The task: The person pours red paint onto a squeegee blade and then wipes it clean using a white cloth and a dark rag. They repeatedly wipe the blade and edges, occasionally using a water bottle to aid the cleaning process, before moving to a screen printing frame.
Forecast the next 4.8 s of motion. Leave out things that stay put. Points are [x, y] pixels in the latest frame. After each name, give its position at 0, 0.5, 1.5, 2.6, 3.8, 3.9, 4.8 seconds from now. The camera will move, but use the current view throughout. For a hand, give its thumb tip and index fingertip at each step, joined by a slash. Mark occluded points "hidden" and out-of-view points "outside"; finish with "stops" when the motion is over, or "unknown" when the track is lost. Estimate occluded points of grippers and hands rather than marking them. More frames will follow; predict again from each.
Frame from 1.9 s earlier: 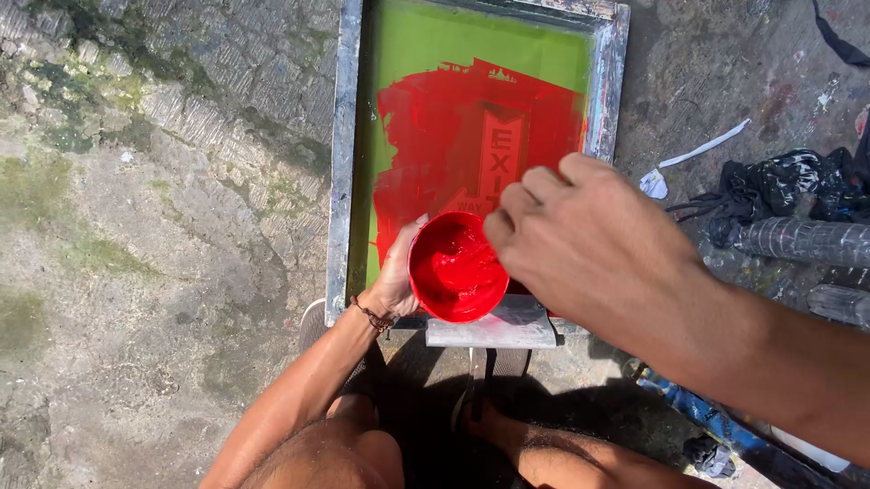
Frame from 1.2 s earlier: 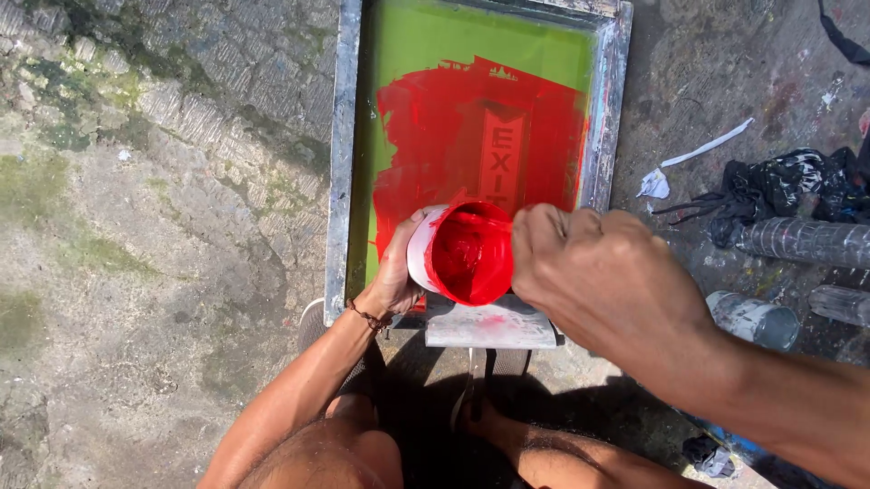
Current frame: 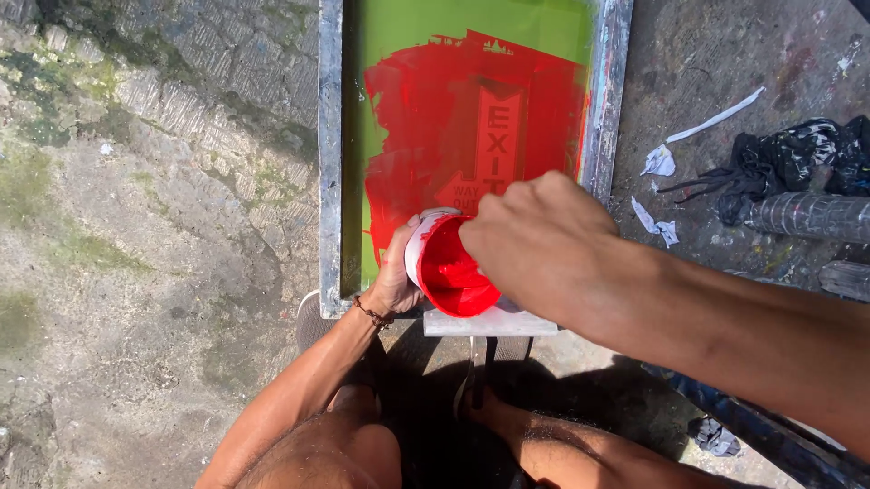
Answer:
white cup of red paint: [451, 264] [443, 258] [694, 253] [729, 306] stops
orange spatula: [469, 266] [495, 181] [805, 232] [781, 345] stops
metal squeegee with red blade: [489, 321] [489, 321] [489, 321] [489, 321] [501, 271] [507, 254] [480, 182]
left hand: [418, 216]/[453, 212] [403, 213]/[445, 212] [484, 195]/[491, 186] [484, 216]/[489, 206] [478, 282]/[481, 267] [478, 272]/[477, 261] [465, 175]/[461, 192]
right hand: [516, 246]/[512, 267] [520, 269]/[581, 98] [655, 252]/[759, 287] [763, 311]/[755, 322] [660, 226]/[686, 229] [652, 228]/[677, 233] [640, 205]/[625, 214]

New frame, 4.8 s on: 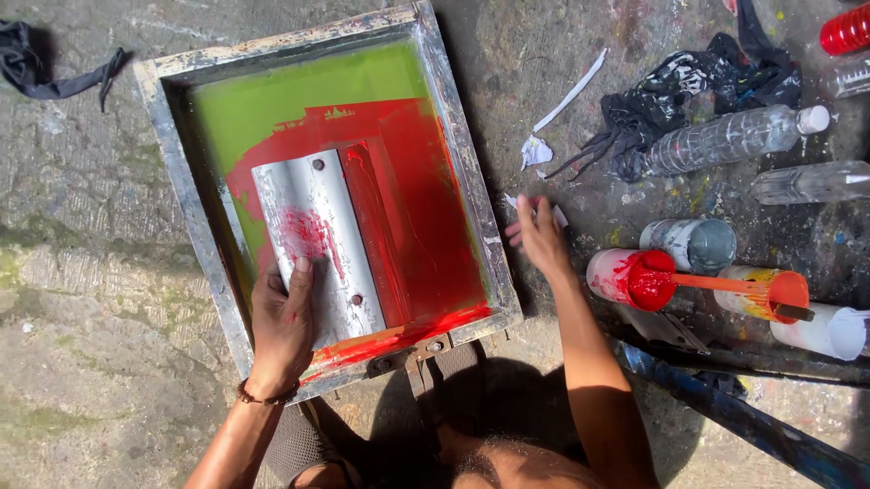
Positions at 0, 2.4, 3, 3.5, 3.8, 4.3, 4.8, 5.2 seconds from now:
metal squeegee with red blade: [330, 244] outside [458, 53] [485, 98] [457, 104] [460, 108] [455, 112] [448, 132]
screen printing frame: [330, 204] hidden outside stops
white cloth scraps: [536, 151] [536, 151] [536, 151] [536, 151] [536, 151] [526, 154] [512, 102] [512, 129]
left hand: [301, 247]/[312, 261] outside [419, 27]/[426, 66] [467, 60]/[459, 93] [432, 75]/[430, 106] [433, 77]/[434, 106] [427, 81]/[431, 110] [410, 103]/[417, 135]

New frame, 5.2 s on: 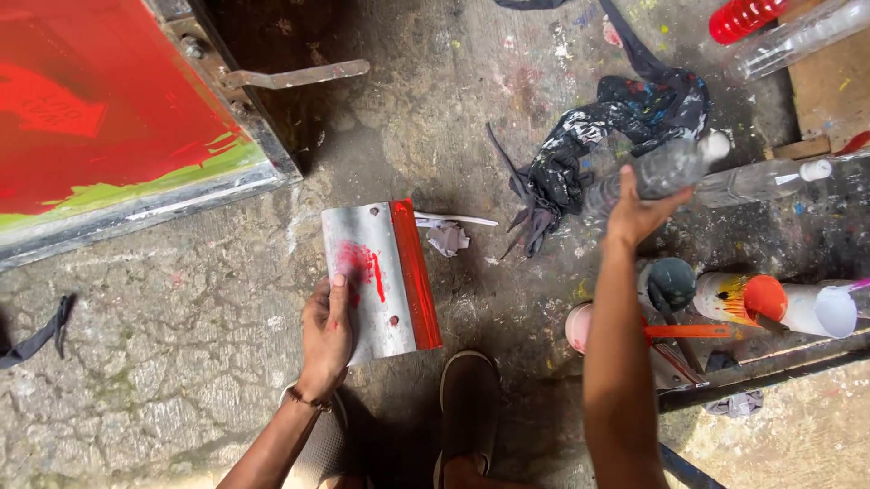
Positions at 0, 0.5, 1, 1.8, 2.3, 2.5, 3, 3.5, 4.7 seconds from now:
metal squeegee with red blade: [382, 280] [369, 271] [373, 276] [366, 259] [349, 269] [356, 273] [389, 281] [390, 281] [377, 284]
clear ribbed water bottle: [655, 174] [504, 316] [489, 330] [665, 213] [661, 194] stops
white cloth scraps: [447, 235] [447, 235] [447, 235] [447, 235] [447, 235] [439, 240] [387, 237] [373, 253] [378, 251]
left hand: [337, 270]/[355, 290] [329, 282]/[351, 295] [343, 286]/[353, 279] [320, 272]/[348, 296] [296, 286]/[330, 308] [302, 288]/[336, 312] [341, 289]/[365, 315] [338, 289]/[356, 323] [338, 284]/[356, 314]
right hand: [617, 160]/[694, 189] [481, 343]/[471, 277] [462, 363]/[462, 295] [628, 190]/[701, 220] [464, 242]/[478, 207] [445, 247]/[456, 240] [392, 258]/[387, 258] [374, 285]/[372, 281] [375, 291]/[378, 277]

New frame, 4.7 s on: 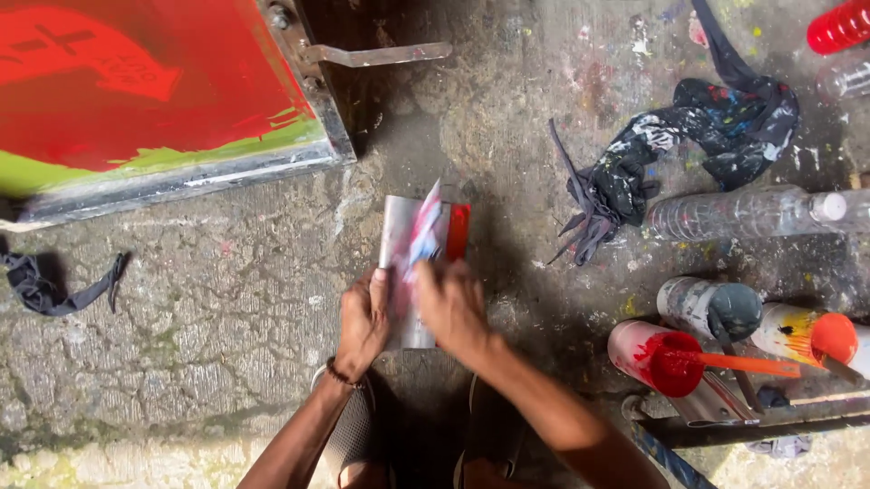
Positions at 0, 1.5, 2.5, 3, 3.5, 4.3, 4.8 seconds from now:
metal squeegee with red blade: [423, 272] [431, 282] [419, 263] [430, 274] [437, 296] [405, 255] [410, 260]
white cloth scraps: [426, 238] [468, 217] [467, 236] [475, 209] [493, 189] [452, 277] [501, 262]
left hand: [384, 268]/[398, 300] [399, 282]/[406, 309] [373, 259]/[388, 292] [389, 261]/[400, 299] [398, 266]/[411, 305] [381, 250]/[400, 273] [393, 254]/[401, 269]
right hand: [417, 277]/[422, 263] [461, 232]/[466, 228] [464, 253]/[467, 252] [474, 227]/[482, 226] [489, 197]/[496, 198] [456, 287]/[456, 289] [507, 257]/[509, 264]

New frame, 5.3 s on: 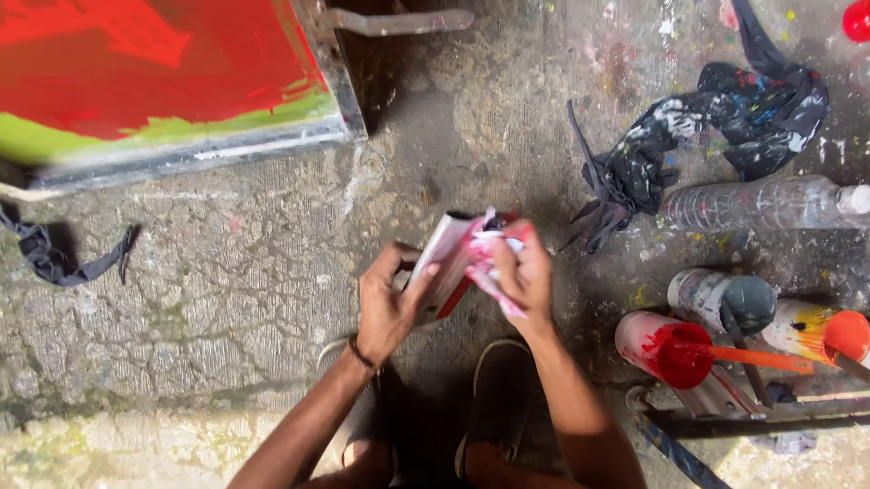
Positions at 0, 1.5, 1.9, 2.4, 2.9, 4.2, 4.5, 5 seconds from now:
metal squeegee with red blade: [443, 265] [444, 266] [439, 276] [445, 248] [408, 251] [397, 256] [411, 249] [424, 245]
white cloth scraps: [492, 254] [548, 228] [549, 207] [549, 207] [544, 206] [458, 284] [541, 279] [554, 243]
left hand: [432, 265]/[424, 259] [431, 279]/[426, 271] [441, 295]/[446, 285] [425, 276]/[426, 255] [407, 255]/[408, 262] [386, 249]/[393, 274] [413, 248]/[408, 270] [417, 254]/[391, 215]
right hand: [495, 242]/[491, 242] [539, 229]/[544, 223] [544, 234]/[506, 257] [504, 273]/[499, 266] [526, 229]/[545, 194] [453, 309]/[446, 306] [529, 287]/[529, 281] [599, 197]/[614, 193]

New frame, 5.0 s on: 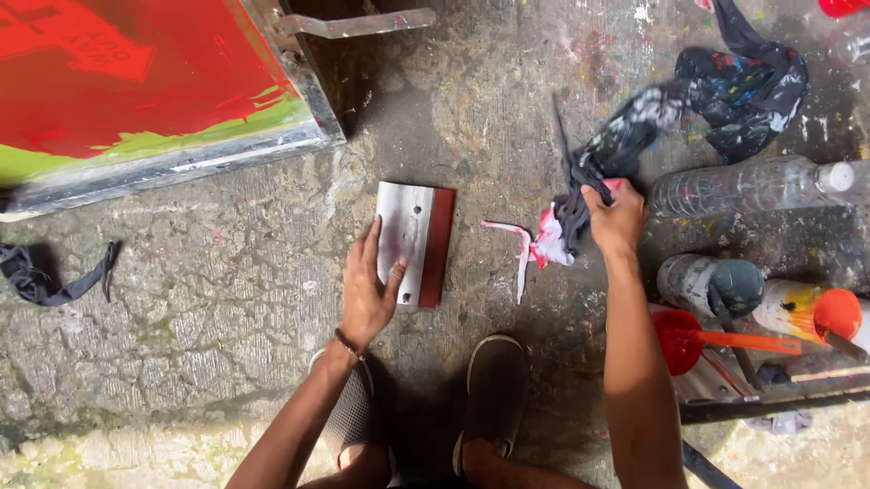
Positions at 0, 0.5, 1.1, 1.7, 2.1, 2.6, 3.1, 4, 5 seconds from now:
white cloth scraps: [548, 240] [548, 240] [548, 240] [534, 229] [577, 194] [577, 186] stops
dark paint-splattered rag: [680, 103] [670, 137] [642, 130] [683, 86] stops
plain dark gray rag: hidden hidden hidden hidden hidden outside outside [543, 42] [494, 94]
left hand: [405, 254]/[377, 216] [420, 241]/[393, 191] [485, 290]/[465, 229] [436, 263]/[428, 226] [452, 255]/[445, 206] [562, 130]/[567, 86] [539, 146]/[535, 72] [518, 104]/[507, 73] [499, 98]/[524, 155]
right hand: [587, 188]/[603, 184] [546, 214]/[559, 215] [557, 203]/[567, 210] [521, 248]/[542, 215] [554, 212]/[569, 182] [584, 75]/[634, 40] outside [575, 11]/[568, 31] [508, 220]/[507, 126]

